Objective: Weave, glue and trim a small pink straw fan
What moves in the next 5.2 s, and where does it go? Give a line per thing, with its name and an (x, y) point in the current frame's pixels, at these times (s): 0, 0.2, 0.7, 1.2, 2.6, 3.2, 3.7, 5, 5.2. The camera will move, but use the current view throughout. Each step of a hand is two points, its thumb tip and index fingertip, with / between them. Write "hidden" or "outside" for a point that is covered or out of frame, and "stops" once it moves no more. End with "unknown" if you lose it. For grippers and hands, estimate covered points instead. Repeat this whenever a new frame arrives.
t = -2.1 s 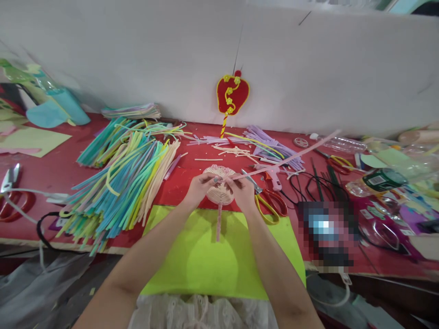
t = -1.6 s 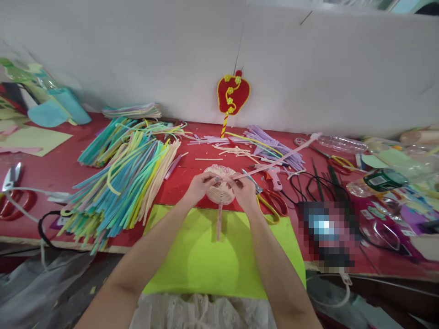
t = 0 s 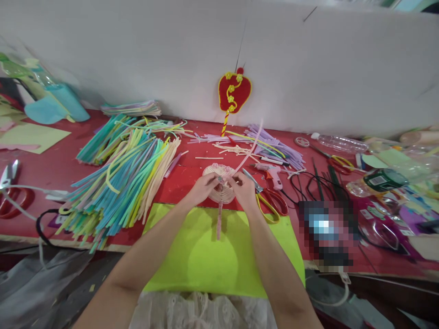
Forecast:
long pink pipe cleaner: (248, 155) (254, 154) (246, 158) (252, 153) (249, 142) (260, 161) (257, 160) (225, 153) (231, 150)
right hand: (227, 178)/(229, 183) (230, 176)/(231, 182) (228, 177)/(230, 183) (228, 179)/(231, 183) (228, 179)/(230, 183) (227, 177)/(230, 181) (230, 174)/(229, 177) (222, 181)/(219, 178) (223, 179)/(222, 179)

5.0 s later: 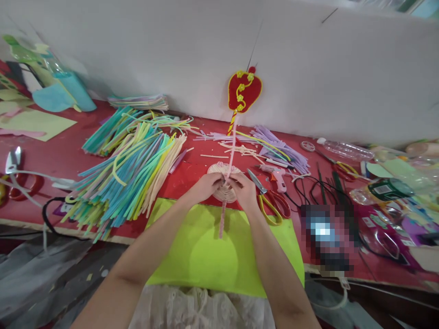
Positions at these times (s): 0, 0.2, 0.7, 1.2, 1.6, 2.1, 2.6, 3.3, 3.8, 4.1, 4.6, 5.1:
long pink pipe cleaner: (233, 152) (239, 149) (278, 163) (276, 183) (250, 210) (227, 229) (222, 226) (223, 224) (215, 222) (202, 217) (201, 219) (196, 215)
left hand: (222, 183)/(225, 186) (224, 181)/(224, 185) (221, 174)/(220, 179) (223, 173)/(222, 173) (221, 172)/(219, 174) (226, 181)/(224, 180) (222, 181)/(228, 179) (223, 181)/(228, 178) (224, 182)/(228, 181) (225, 184)/(228, 181) (228, 187)/(230, 185) (224, 181)/(227, 180)
right hand: (228, 180)/(225, 177) (229, 178)/(227, 177) (228, 179)/(228, 180) (230, 176)/(230, 177) (236, 176)/(234, 175) (227, 181)/(224, 183) (228, 180)/(226, 182) (230, 179)/(227, 181) (230, 182)/(229, 185) (229, 190)/(229, 193) (227, 194)/(232, 197) (229, 182)/(232, 188)

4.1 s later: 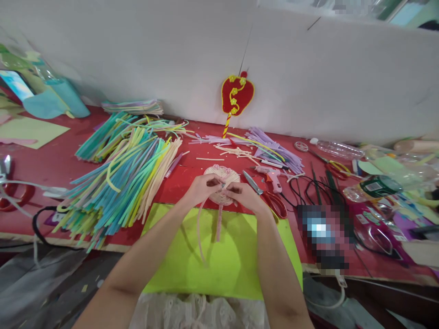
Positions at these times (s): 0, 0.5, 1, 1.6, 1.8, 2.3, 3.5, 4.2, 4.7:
right hand: (224, 193)/(226, 195) (223, 197)/(228, 199) (224, 185)/(228, 191) (224, 181)/(227, 188) (226, 179)/(229, 187) (228, 178)/(229, 186) (226, 181)/(223, 183) (223, 184)/(221, 182) (226, 179)/(224, 181)

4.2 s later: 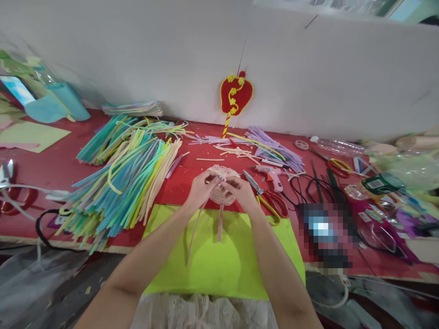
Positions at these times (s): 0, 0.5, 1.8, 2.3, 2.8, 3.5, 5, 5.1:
left hand: (219, 178)/(220, 179) (223, 181)/(222, 182) (221, 183)/(222, 181) (224, 185)/(222, 182) stops

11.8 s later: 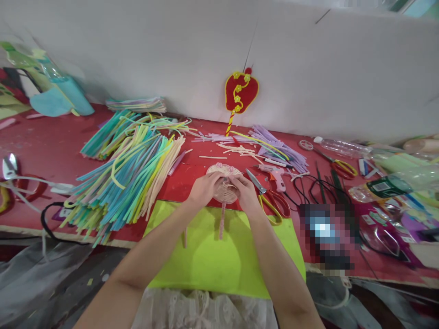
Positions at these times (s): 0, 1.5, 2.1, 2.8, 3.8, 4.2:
long pink pipe cleaner: (185, 228) (190, 228) (191, 224) (191, 222) (229, 226) (243, 225)
left hand: (222, 181)/(225, 179) (223, 182)/(226, 181) (227, 184)/(229, 183) (224, 181)/(227, 178) (225, 190)/(229, 189) (228, 189)/(228, 189)

